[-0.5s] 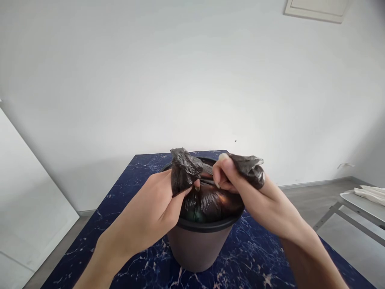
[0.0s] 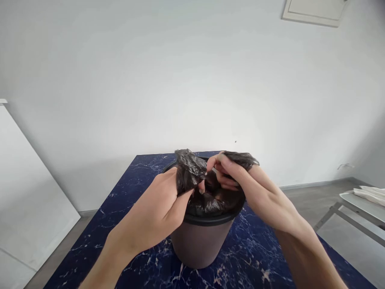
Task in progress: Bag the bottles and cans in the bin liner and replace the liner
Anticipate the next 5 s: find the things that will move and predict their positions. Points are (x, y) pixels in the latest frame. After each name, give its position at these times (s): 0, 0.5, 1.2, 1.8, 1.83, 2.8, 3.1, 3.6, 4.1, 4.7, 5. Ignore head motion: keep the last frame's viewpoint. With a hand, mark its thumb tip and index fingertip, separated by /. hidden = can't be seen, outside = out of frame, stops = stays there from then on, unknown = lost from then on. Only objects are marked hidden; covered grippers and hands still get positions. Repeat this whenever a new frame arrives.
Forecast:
black bin liner filled with bottles and cans: (208, 193) (210, 191) (209, 190) (203, 185) (202, 188) (210, 192) (206, 191) (211, 188) (207, 189) (209, 183) (208, 190)
left hand: (194, 180)/(197, 198) (195, 179)/(198, 198) (193, 179)/(191, 197) (190, 185)/(211, 156) (191, 188)/(214, 156) (213, 213)/(191, 158) (196, 205)/(197, 178) (210, 194)/(214, 194) (185, 170)/(193, 185) (191, 179)/(201, 192) (192, 185)/(201, 199)
right hand: (220, 159)/(212, 177) (230, 148)/(211, 161) (221, 152)/(209, 172) (185, 217)/(181, 169) (184, 217)/(180, 171) unknown

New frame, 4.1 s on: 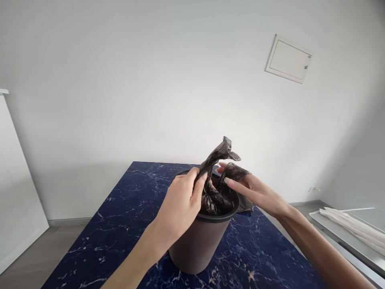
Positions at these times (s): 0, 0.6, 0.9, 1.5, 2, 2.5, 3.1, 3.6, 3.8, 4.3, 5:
black bin liner filled with bottles and cans: (218, 189) (220, 184) (219, 189) (221, 189) (221, 188) (212, 184) (229, 196) (225, 190) (225, 191) (221, 202) (224, 200)
left hand: (205, 173)/(207, 186) (212, 179)/(214, 190) (211, 183)/(213, 195) (215, 194)/(221, 199) (232, 200)/(220, 203) (203, 171)/(208, 178) (217, 196)/(220, 206) (212, 189)/(217, 199) (216, 196)/(221, 202) (201, 199)/(218, 198) (219, 181)/(208, 170)
right hand: (226, 181)/(214, 171) (229, 167)/(223, 178) (219, 169)/(213, 172) (209, 169)/(198, 179) (226, 160)/(210, 177) (226, 166)/(234, 178) (217, 181)/(211, 179) (217, 192)/(206, 190) (207, 180)/(199, 182) (223, 192)/(218, 211) (231, 183)/(219, 181)

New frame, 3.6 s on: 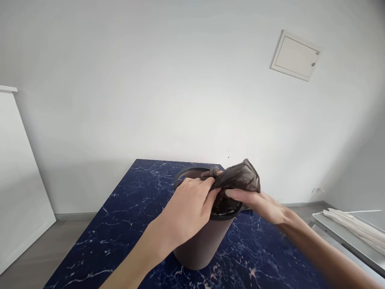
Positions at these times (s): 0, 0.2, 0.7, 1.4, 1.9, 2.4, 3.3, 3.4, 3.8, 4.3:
black bin liner filled with bottles and cans: (230, 188) (230, 188) (221, 200) (228, 198) (216, 202) (203, 199) (208, 198) (213, 198) (204, 197) (200, 198)
left hand: (217, 186)/(221, 196) (221, 193)/(225, 200) (205, 196)/(222, 196) (224, 179)/(213, 168) (222, 173)/(224, 175) (211, 169)/(210, 176) (203, 161)/(201, 167) (211, 166)/(210, 168) (214, 185)/(214, 181) (195, 170)/(192, 178)
right hand: (221, 190)/(210, 188) (213, 177)/(204, 180) (229, 190)/(223, 208) (235, 181)/(224, 179) (231, 185)/(217, 190) (224, 191)/(215, 193) (218, 192)/(213, 174) (211, 188)/(205, 180) (208, 186)/(205, 187) (223, 194)/(222, 192)

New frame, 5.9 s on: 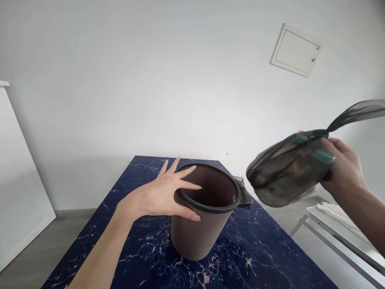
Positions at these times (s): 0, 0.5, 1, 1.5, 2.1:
black bin liner filled with bottles and cans: (290, 169) (273, 209) (269, 211) (263, 214) (263, 214)
brown plastic waste bin: (203, 210) (195, 200) (183, 193) stops
empty black bin liner: (242, 192) (242, 192) (242, 192) (231, 189) (222, 196)
left hand: (205, 222)/(205, 189) (205, 203)/(201, 195) (196, 191)/(194, 183) (201, 195)/(198, 184) (204, 196)/(198, 183)
right hand: (319, 138)/(311, 141) (267, 190)/(267, 190) (242, 213)/(239, 201) (208, 208)/(212, 196) (209, 225)/(213, 213)

